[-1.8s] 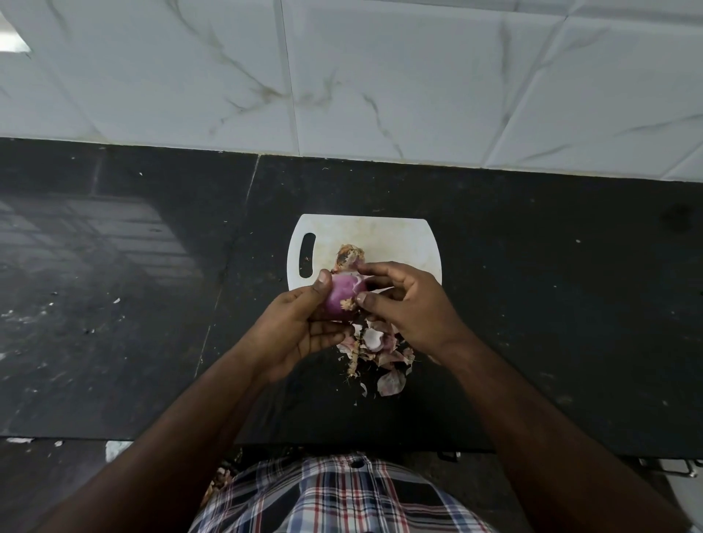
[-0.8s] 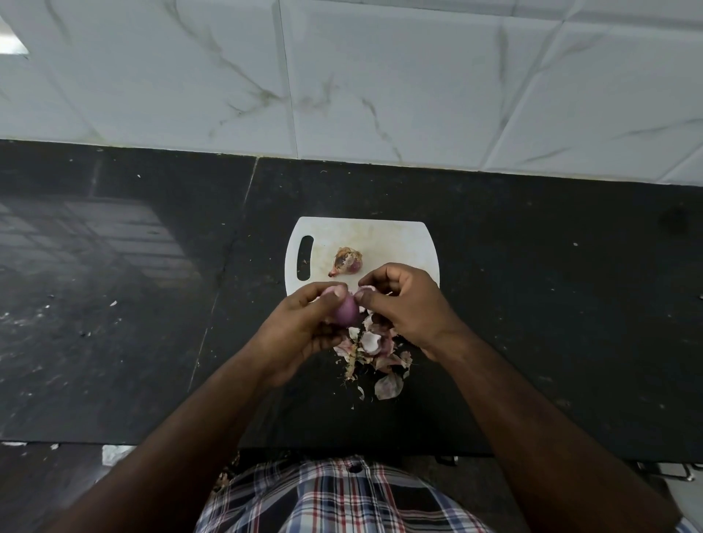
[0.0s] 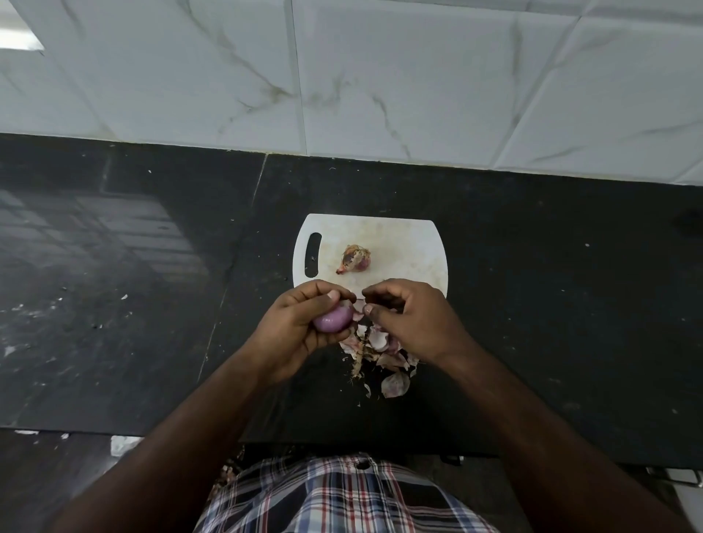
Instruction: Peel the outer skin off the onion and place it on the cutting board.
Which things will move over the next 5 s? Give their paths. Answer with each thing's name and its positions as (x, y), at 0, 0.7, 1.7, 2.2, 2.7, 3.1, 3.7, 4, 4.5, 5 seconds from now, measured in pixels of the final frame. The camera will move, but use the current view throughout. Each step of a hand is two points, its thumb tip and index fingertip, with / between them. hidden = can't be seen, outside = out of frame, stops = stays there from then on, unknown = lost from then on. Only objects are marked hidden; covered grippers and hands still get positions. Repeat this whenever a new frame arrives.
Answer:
larger round purple onion: (333, 315) (336, 314) (373, 343) (368, 324) (358, 300) (376, 302) (418, 246) (391, 245) (399, 265) (387, 265)
left hand: (338, 300)/(348, 300) (299, 247)/(352, 271) (372, 265)/(394, 297) (350, 247)/(393, 274) (336, 232)/(381, 256) (351, 246)/(385, 265) (350, 238)/(375, 262) (375, 227)/(395, 232) (381, 213)/(411, 250) (362, 228)/(381, 235)
right hand: (366, 306)/(361, 289) (349, 276)/(341, 270) (348, 225)/(345, 214) (376, 217)/(361, 225) (411, 208)/(405, 219) (400, 210)/(396, 215) (394, 264)/(417, 231) (386, 241)/(388, 236) (406, 181)/(382, 209) (384, 199)/(375, 208)

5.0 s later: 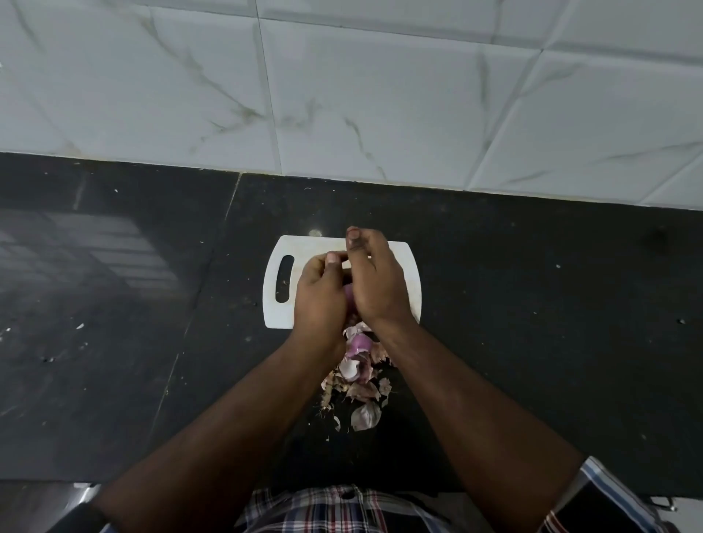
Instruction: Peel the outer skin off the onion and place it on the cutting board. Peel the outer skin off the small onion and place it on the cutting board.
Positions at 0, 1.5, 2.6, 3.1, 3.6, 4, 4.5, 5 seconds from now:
larger round purple onion: (350, 299) (335, 297) hidden (382, 278) stops
small onion with pointed tip: hidden hidden (329, 282) (331, 282) (329, 313) (314, 335) stops
left hand: (328, 257)/(348, 263) (314, 256)/(337, 267) (319, 268)/(305, 249) (339, 288)/(325, 269) (331, 338)/(326, 294) (320, 352)/(328, 316) (305, 344)/(319, 312) (315, 348)/(319, 315)
right hand: (348, 230)/(342, 237) (343, 238)/(328, 240) (352, 256)/(365, 234) (361, 240)/(372, 226) (340, 306)/(339, 296) (319, 333)/(315, 315) (335, 327)/(329, 307) (349, 336)/(341, 325)

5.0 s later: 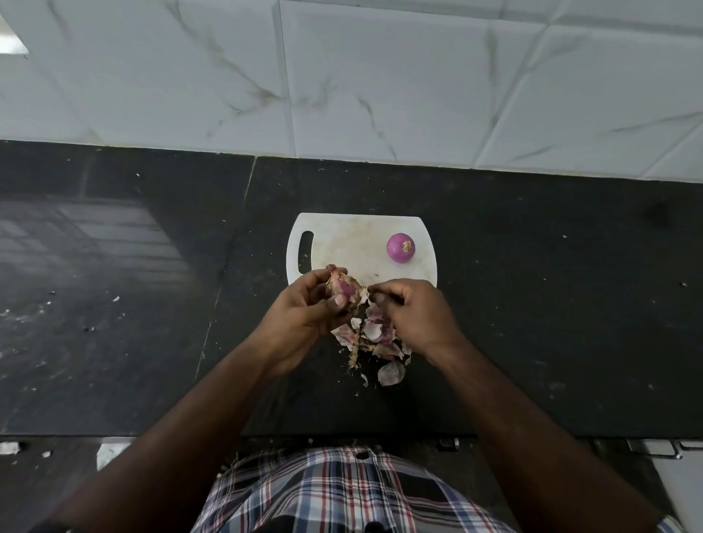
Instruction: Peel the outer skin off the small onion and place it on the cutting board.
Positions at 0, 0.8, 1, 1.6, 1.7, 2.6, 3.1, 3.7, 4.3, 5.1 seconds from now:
small onion with pointed tip: (344, 290) (354, 292) (349, 292) (350, 298) (350, 303) (349, 294) (332, 292) (347, 291) (352, 298) (353, 292)
left hand: (349, 301)/(348, 275) (355, 303)/(355, 275) (360, 309)/(355, 275) (354, 302)/(356, 277) (354, 311)/(354, 282) (339, 296)/(348, 273) (323, 292)/(326, 274) (347, 276)/(344, 281) (351, 284)/(347, 288) (338, 285)/(356, 266)
right hand: (376, 294)/(368, 285) (361, 285)/(355, 269) (364, 286)/(359, 279) (380, 303)/(366, 294) (365, 288)/(362, 268) (379, 309)/(363, 304) (359, 327)/(356, 318) (347, 295)/(353, 271) (365, 292)/(363, 278) (349, 294)/(352, 267)

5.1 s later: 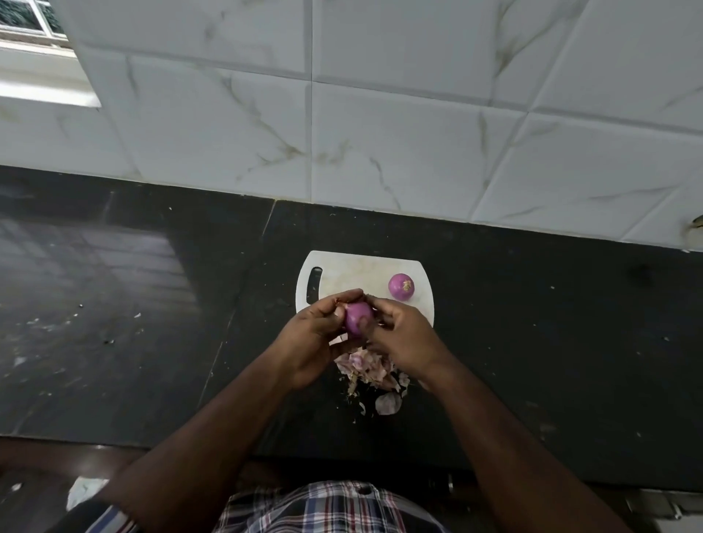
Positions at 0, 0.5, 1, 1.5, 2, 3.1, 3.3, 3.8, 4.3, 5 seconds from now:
left hand: (344, 311)/(362, 295) (352, 317)/(362, 294) (353, 323)/(365, 295) (351, 319)/(361, 298) (356, 313)/(359, 298) (347, 306)/(356, 297) (352, 307)/(359, 299) (350, 311)/(357, 301) (360, 319)/(359, 302) (351, 317)/(359, 303)
right hand: (354, 319)/(358, 296) (367, 306)/(370, 295) (365, 309)/(363, 296) (365, 306)/(358, 300) (368, 299)/(363, 298) (373, 294)/(362, 287) (364, 298)/(361, 293) (374, 307)/(372, 302) (366, 300)/(369, 303) (364, 302)/(360, 284)

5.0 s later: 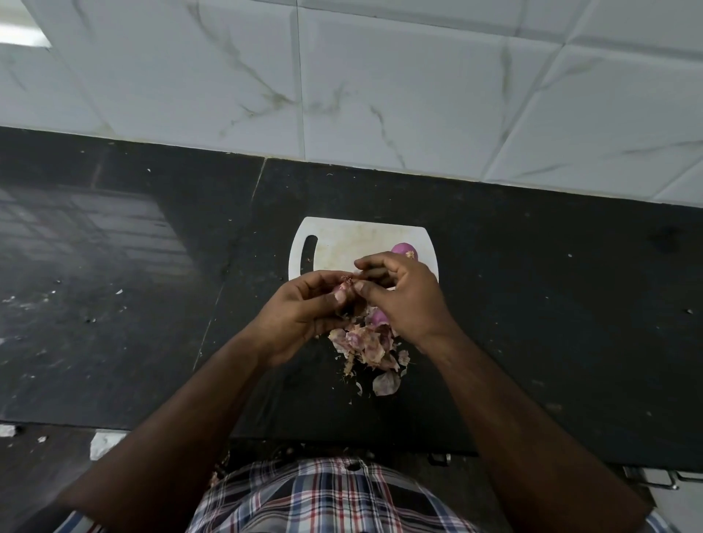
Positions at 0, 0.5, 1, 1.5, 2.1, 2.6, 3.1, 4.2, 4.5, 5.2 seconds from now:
left hand: (344, 300)/(354, 283) (343, 307)/(349, 281) (339, 306)/(349, 281) (343, 299)/(351, 277) (347, 308)/(355, 283) (349, 297)/(352, 276) (352, 300)/(353, 276) (352, 295)/(349, 268) (354, 298)/(352, 269) (358, 299)/(356, 273)
right hand: (359, 283)/(354, 262) (364, 290)/(361, 276) (376, 287)/(370, 288) (346, 308)/(349, 277) (347, 313)/(357, 296) (352, 298)/(362, 285) (350, 301)/(358, 285) (355, 281)/(359, 266) (366, 280)/(363, 278) (366, 283)/(362, 270)

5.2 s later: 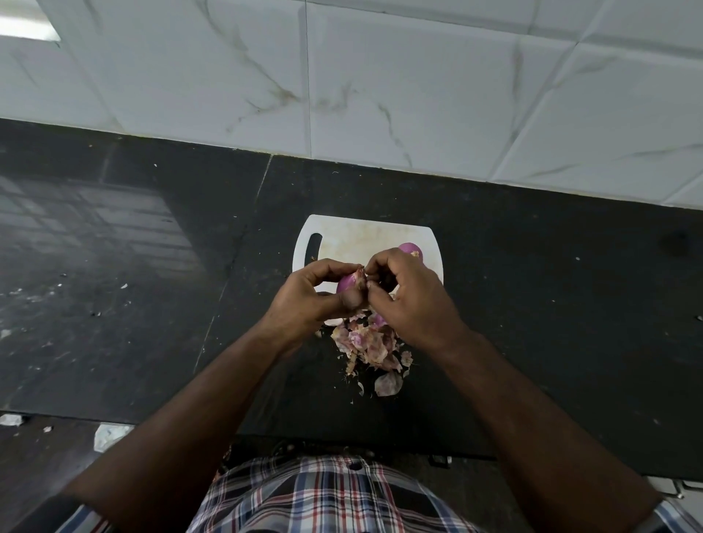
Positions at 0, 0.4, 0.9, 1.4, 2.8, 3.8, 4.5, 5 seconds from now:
small onion with pointed tip: (351, 288) (348, 286) (346, 280) (345, 284) (347, 284) (340, 274) (348, 282) (350, 284)
left hand: (361, 299)/(360, 273) (357, 297)/(349, 275) (342, 282)/(344, 269) (343, 287)/(348, 270) (351, 293)/(349, 272) (327, 275)/(335, 265) (342, 278)/(343, 269) (345, 278)/(347, 270)
right hand: (370, 283)/(367, 269) (375, 293)/(364, 281) (370, 300)/(363, 295) (355, 289)/(360, 259) (362, 276)/(362, 271) (369, 306)/(373, 309) (351, 288)/(356, 262) (349, 282)/(356, 264)

